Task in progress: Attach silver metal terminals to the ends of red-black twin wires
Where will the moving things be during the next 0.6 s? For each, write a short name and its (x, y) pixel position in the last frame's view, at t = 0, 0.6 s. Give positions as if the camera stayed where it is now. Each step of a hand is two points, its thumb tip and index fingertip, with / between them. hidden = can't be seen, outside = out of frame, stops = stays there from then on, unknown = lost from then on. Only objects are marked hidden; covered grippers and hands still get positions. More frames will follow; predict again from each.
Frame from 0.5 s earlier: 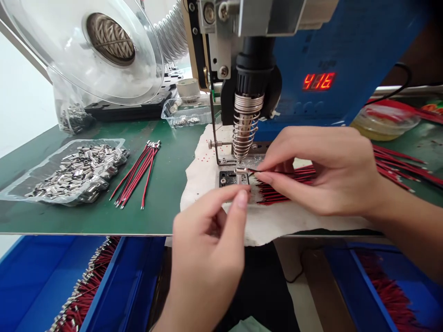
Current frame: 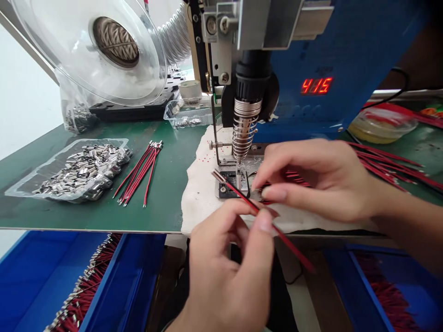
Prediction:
red-black twin wire: (264, 218) (149, 178)
silver metal terminal: (217, 174) (156, 134)
left hand: (258, 208)/(271, 225) (154, 162)/(148, 181)
right hand: (259, 194)/(259, 192) (279, 181)/(279, 183)

